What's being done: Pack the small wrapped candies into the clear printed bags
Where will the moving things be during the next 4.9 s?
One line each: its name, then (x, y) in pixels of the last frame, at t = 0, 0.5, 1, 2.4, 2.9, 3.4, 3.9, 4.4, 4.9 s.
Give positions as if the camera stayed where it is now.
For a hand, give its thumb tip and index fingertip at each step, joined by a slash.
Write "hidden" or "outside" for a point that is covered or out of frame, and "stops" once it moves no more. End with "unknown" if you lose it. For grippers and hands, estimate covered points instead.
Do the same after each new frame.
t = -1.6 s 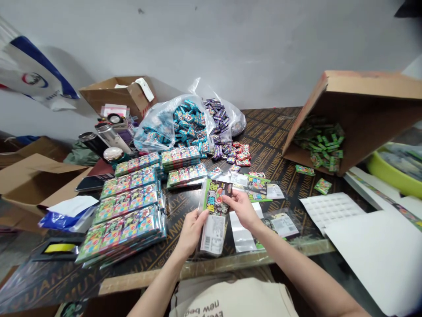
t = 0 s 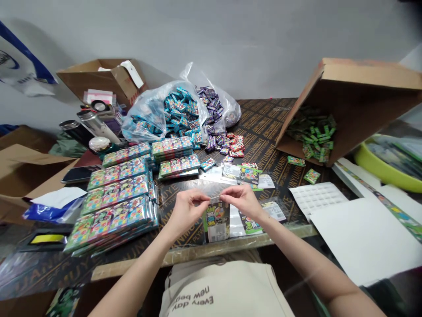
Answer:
clear printed bag: (216, 220) (200, 200) (188, 202) (188, 202) (188, 202) (188, 202) (187, 203) (190, 208) (192, 198)
white label backing sheet: (236, 222) (236, 222) (235, 208) (238, 206) (233, 194) (251, 215) (247, 215) stops
clear printed bag: (264, 217) (264, 217) (264, 217) (264, 217) (264, 217) (269, 206) stops
teal wrapped candy: (208, 164) (208, 164) (208, 164) (208, 164) (208, 164) (208, 164) (208, 164) (209, 169) (227, 191)
left hand: (211, 202)/(213, 204) (184, 189)/(182, 187) (231, 198)/(233, 189) (230, 202)/(228, 204) (216, 190)/(211, 193) (239, 198)/(238, 196) (187, 188)/(176, 179) (190, 224)/(204, 200) (211, 213)/(207, 187)
right hand: (223, 197)/(219, 197) (246, 189)/(246, 184) (253, 201)/(253, 203) (242, 197)/(245, 200) (270, 203)/(274, 199) (267, 194)/(269, 195) (229, 178)/(231, 165) (210, 174)/(211, 156) (228, 203)/(226, 179)

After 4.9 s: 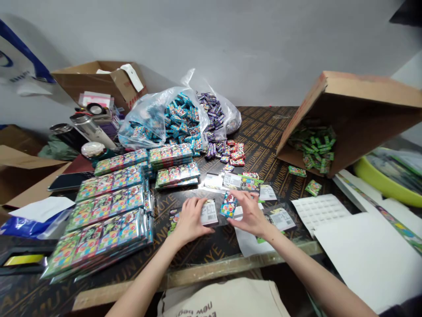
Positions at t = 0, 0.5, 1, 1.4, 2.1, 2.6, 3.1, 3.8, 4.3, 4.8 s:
clear printed bag: (194, 217) (194, 212) (192, 220) (190, 224) (191, 230) (196, 222) (198, 217) (188, 216) (197, 209) (196, 216)
teal wrapped candy: (229, 205) (217, 207) hidden hidden hidden (215, 213) (212, 208) hidden hidden hidden
purple wrapped candy: hidden hidden hidden (219, 161) (221, 196) (225, 195) (225, 195) (226, 189) (218, 200) hidden
left hand: (212, 230)/(208, 200) (209, 225)/(205, 198) (210, 237)/(214, 208) (213, 238)/(217, 219) (215, 221)/(211, 201) (206, 228)/(201, 202) (204, 224)/(199, 200) (200, 221)/(198, 197) (206, 219)/(202, 192) (207, 220)/(203, 200)
right hand: (231, 219)/(230, 194) (223, 216)/(223, 191) (218, 173)/(223, 159) (218, 170)/(219, 149) (221, 207)/(222, 182) (219, 207)/(213, 209) (214, 210)/(217, 210) (225, 203)/(226, 181) (222, 219)/(221, 188) (250, 179)/(245, 169)

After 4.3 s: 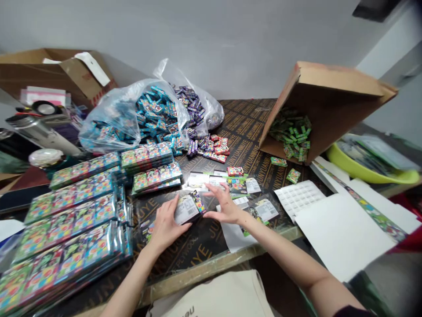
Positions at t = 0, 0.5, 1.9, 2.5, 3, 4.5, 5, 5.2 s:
clear printed bag: (171, 217) (172, 224) (178, 215) (185, 220) (176, 233) (169, 224) (165, 225) (164, 222)
red wrapped candy: (235, 171) (231, 169) (204, 199) (208, 214) hidden (187, 208) hidden hidden
green wrapped candy: (293, 175) (293, 175) (293, 175) (294, 171) (218, 206) (201, 198) stops
left hand: (189, 221)/(182, 194) (191, 223)/(185, 202) (193, 222)/(180, 193) (195, 226)/(210, 207) (207, 226)/(207, 210) (183, 230)/(172, 206) (179, 230)/(169, 207) (177, 226)/(168, 203)
right hand: (204, 221)/(202, 189) (233, 175)/(228, 164) (210, 213)/(211, 185) (291, 178)/(295, 160) (228, 214)/(209, 192) (194, 214)/(191, 211) (193, 208)/(197, 200) (198, 197)/(206, 178)

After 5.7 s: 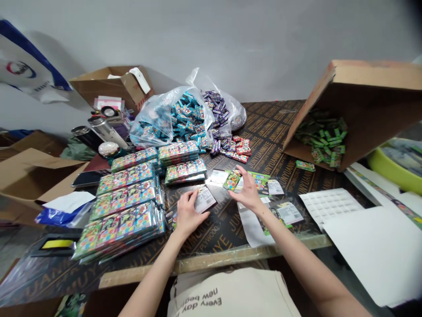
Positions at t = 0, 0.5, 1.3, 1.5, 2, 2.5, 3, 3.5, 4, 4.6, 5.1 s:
clear printed bag: (193, 206) (202, 203) (221, 227) (221, 226) (219, 229) (226, 226) (223, 226) (219, 227) (215, 233) (209, 222) (202, 218)
green wrapped candy: (233, 180) (226, 192) hidden hidden hidden hidden hidden hidden hidden hidden hidden
left hand: (207, 212)/(199, 190) (216, 212)/(207, 185) (210, 197)/(214, 197) (212, 199)/(213, 194) (214, 200)/(213, 200) (216, 205)/(214, 208) (215, 205)/(221, 203) (213, 204)/(216, 205) (216, 208)/(214, 207) (207, 209)/(207, 196) (212, 244)/(223, 222)
right hand: (229, 193)/(233, 170) (230, 207)/(234, 179) (231, 193)/(228, 188) (228, 196)/(227, 192) (224, 200)/(222, 199) (227, 201)/(225, 201) (251, 197)/(250, 197) (251, 200)/(250, 202) (213, 201)/(218, 202) (238, 189)/(237, 187) (242, 204)/(241, 207)

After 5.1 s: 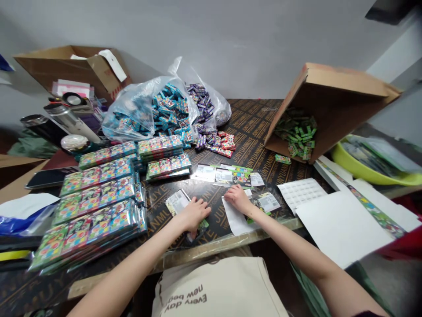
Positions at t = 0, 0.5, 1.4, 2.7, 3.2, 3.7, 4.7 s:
clear printed bag: (186, 212) (192, 207) (202, 223) (193, 188) (168, 162) stops
clear printed bag: (233, 177) (233, 177) (233, 177) (231, 175) (230, 159) (200, 201) (194, 218)
left hand: (197, 237)/(208, 215) (201, 201)/(204, 188) (200, 203)/(204, 200) (192, 197)/(194, 185) (193, 166)/(193, 162) (196, 209)/(211, 194) (198, 205)/(206, 200)
right hand: (226, 197)/(226, 200) (229, 191)/(225, 187) (213, 196)/(212, 182) (224, 180)/(227, 168) (235, 156)/(234, 157) (211, 182)/(217, 169) (203, 202)/(201, 185)

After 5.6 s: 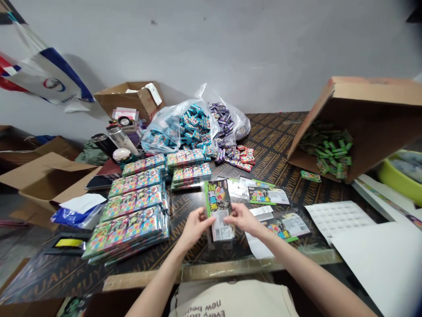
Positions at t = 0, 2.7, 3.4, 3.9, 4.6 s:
clear printed bag: (219, 211) (215, 213) (212, 225) (213, 232) (206, 227)
teal wrapped candy: hidden hidden (207, 144) (214, 200) (247, 212)
left hand: (215, 215)/(216, 211) (198, 195)/(197, 194) (196, 204)/(197, 205) (213, 199)/(214, 203) (216, 246)/(226, 218)
right hand: (222, 220)/(220, 210) (234, 175)/(229, 164) (206, 152)/(205, 136) (222, 220)/(224, 183) (246, 225)/(251, 198)

